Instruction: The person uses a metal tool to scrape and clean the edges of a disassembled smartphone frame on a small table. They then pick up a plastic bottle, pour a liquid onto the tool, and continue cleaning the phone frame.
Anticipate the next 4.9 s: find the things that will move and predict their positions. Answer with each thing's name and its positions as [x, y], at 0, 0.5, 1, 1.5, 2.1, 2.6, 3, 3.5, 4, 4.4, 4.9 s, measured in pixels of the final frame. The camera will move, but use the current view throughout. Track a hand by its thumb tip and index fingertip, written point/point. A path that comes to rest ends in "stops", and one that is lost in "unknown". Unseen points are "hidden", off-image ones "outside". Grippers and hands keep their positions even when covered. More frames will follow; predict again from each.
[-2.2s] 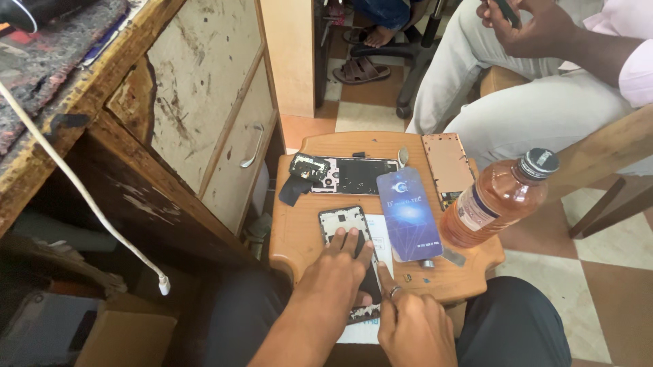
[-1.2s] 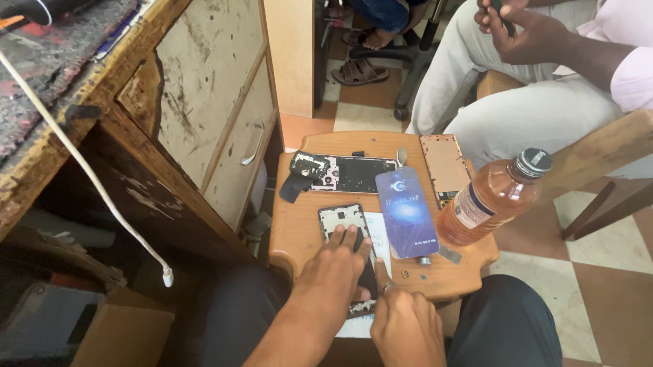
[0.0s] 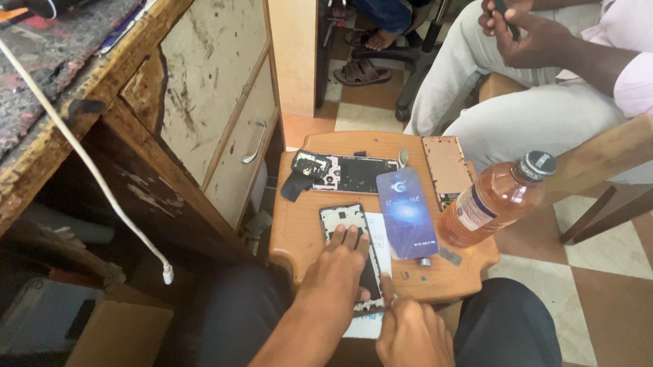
metal tweezers: [388, 298] [387, 285] hidden hidden hidden hidden hidden [387, 264] [387, 260] [385, 251] [387, 267]
left hand: [354, 295]/[361, 236] [354, 290]/[361, 234] [357, 297]/[365, 237] [358, 298]/[360, 233] stops
right hand: [391, 311]/[381, 272] [392, 295]/[385, 272] [395, 291]/[387, 268] [387, 273]/[385, 263] [383, 265]/[376, 248] [379, 264]/[378, 255] [383, 264]/[383, 266] [376, 258]/[374, 234] [384, 259]/[387, 266] [378, 251]/[371, 228] [375, 256]/[376, 239]

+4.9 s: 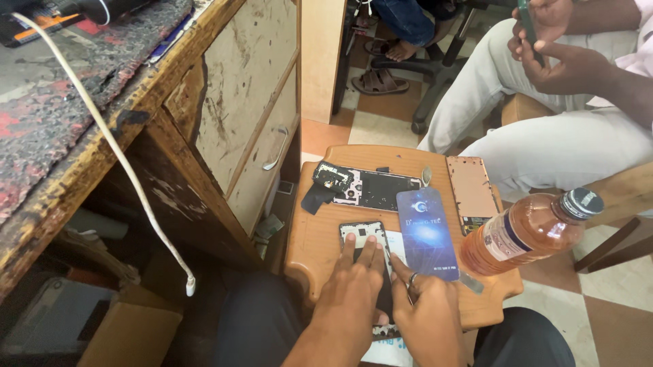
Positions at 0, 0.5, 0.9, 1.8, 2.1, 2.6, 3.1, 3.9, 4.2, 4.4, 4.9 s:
metal tweezers: [405, 286] [396, 278] [399, 279] [402, 277] [404, 279] [404, 272] [416, 294] [418, 298] [409, 294] [414, 293] [407, 290]
left hand: [376, 321]/[375, 248] [357, 311]/[376, 251] [357, 317]/[374, 247] [377, 321]/[377, 251] [376, 322]/[374, 249] [375, 325]/[375, 250] [397, 260]/[396, 256] [411, 271]/[406, 277] [409, 277]/[402, 280] [413, 273]/[409, 274] [411, 274]/[404, 281]
right hand: [394, 275]/[395, 257] [395, 276]/[399, 289] [394, 275]/[393, 256] [393, 270]/[392, 253] [394, 272]/[399, 254] [397, 271]/[405, 263] [413, 281]/[397, 291] [421, 285]/[405, 294] [407, 290]/[403, 285] stops

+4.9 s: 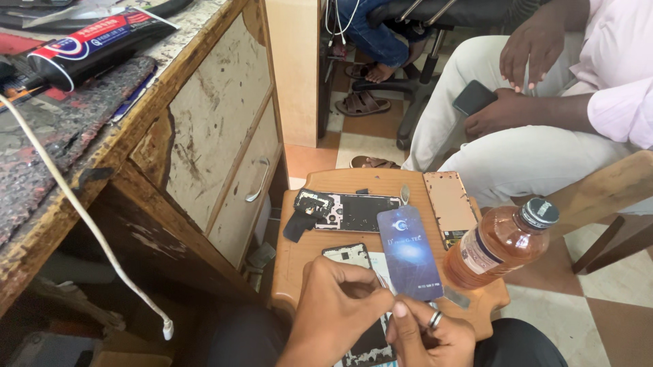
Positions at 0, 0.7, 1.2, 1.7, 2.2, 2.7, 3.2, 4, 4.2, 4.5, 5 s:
metal tweezers: [396, 308] [401, 300] [403, 307] [388, 300] [379, 293] [392, 298] [400, 306] [405, 308] [405, 309] [406, 309] [410, 311]
plastic bottle of amber liquid: [496, 245] [496, 245] [496, 245] [500, 247] [500, 273] [493, 303] [525, 307] [523, 307] [524, 306] [524, 307] [520, 303]
left hand: [390, 293]/[386, 300] [372, 275]/[380, 282] [382, 279]/[372, 270] [389, 282]/[395, 298] [378, 266]/[400, 287] [398, 272]/[407, 306] [405, 309]/[437, 318] [413, 311]/[436, 327] [406, 304]/[438, 327] [408, 296]/[437, 328] [410, 300]/[440, 330]
right hand: [400, 308]/[388, 302] [401, 303]/[393, 284] [409, 306]/[398, 289] [479, 255]/[572, 224] [469, 296]/[487, 241] [473, 329]/[474, 266] [492, 311]/[483, 261] [497, 315]/[484, 260] [499, 314]/[485, 261] [496, 315]/[483, 263] [509, 312]/[497, 260]

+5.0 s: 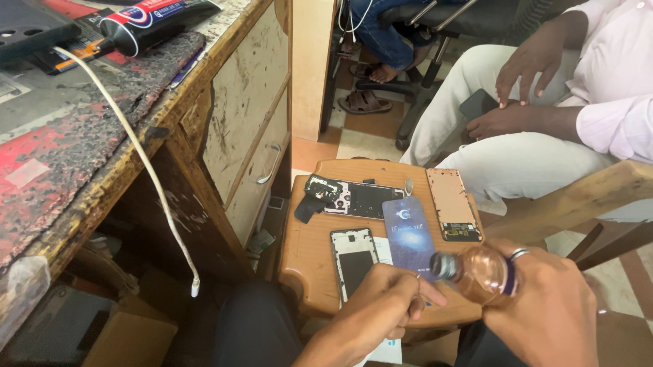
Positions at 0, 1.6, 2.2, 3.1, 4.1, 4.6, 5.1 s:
metal tweezers: [411, 288] [433, 335] hidden [396, 284] [393, 286] stops
plastic bottle of amber liquid: [510, 283] [505, 239] stops
left hand: [412, 278]/[438, 306] [400, 265]/[402, 270] [369, 251]/[364, 252] [371, 307]/[352, 249] [358, 316]/[351, 253] stops
right hand: [498, 294]/[490, 249] [445, 351]/[432, 363] unknown

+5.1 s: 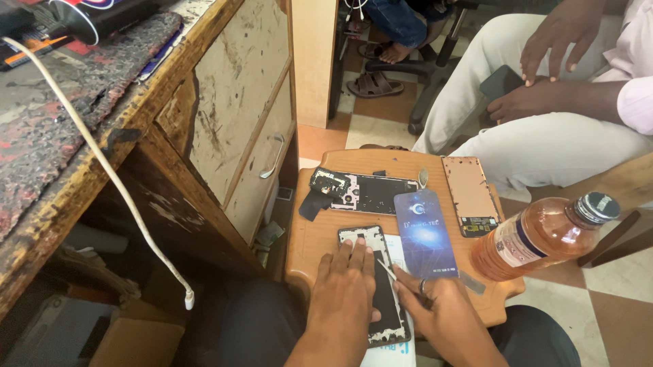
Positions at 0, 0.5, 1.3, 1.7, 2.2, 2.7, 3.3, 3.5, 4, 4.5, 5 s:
metal tweezers: [405, 283] [416, 309] [395, 288] [396, 280] [397, 283] [398, 280] [402, 284] [401, 285] [401, 289] [405, 283] [408, 282]
right hand: [399, 288]/[396, 269] [406, 301]/[398, 275] [401, 295]/[392, 262] [403, 295]/[393, 266] [404, 293]/[392, 263] [401, 288]/[390, 261] [401, 290]/[390, 262] [402, 290]/[395, 275] [401, 289]/[391, 262] [403, 285]/[394, 260] [399, 282]/[393, 258]

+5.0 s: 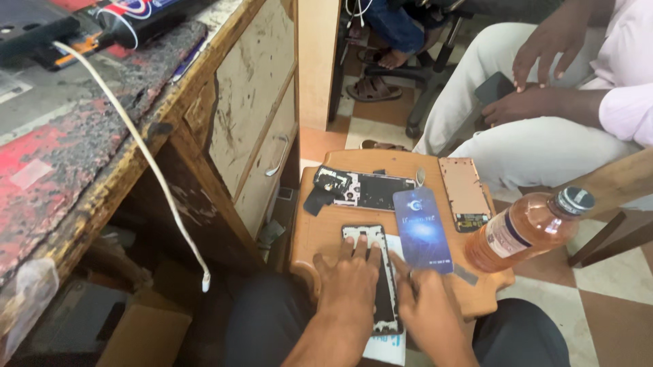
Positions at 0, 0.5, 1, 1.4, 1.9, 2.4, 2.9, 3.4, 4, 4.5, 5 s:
black and silver smartphone frame: [369, 279] [370, 282] [370, 282] [371, 283] [371, 282] [370, 282] [367, 286] [362, 282] [352, 267] stops
metal tweezers: [407, 277] [402, 270] [402, 273] [396, 266] [403, 267] [412, 265] [417, 275] [429, 276] [426, 290] [425, 292] [426, 299]
white paper with blue print: [379, 298] [379, 298] [379, 298] [379, 298] [379, 298] [379, 298] [373, 305] [366, 303] [348, 281] stops
left hand: [367, 311]/[374, 243] [370, 315]/[374, 245] [368, 319]/[374, 248] [370, 316]/[374, 248] [369, 315]/[373, 249] [367, 318]/[375, 249] [351, 307]/[380, 255] [388, 307]/[382, 251] [352, 308]/[384, 256] [347, 297]/[380, 252] [356, 317]/[375, 238]
right hand: [399, 277]/[393, 256] [394, 264]/[397, 248] [396, 275]/[390, 251] [395, 267]/[403, 277] [393, 262]/[393, 256] [401, 263]/[414, 270] [407, 272]/[419, 259] [416, 280]/[418, 260] [422, 294]/[409, 269] [416, 294]/[415, 270] [419, 300]/[414, 277]

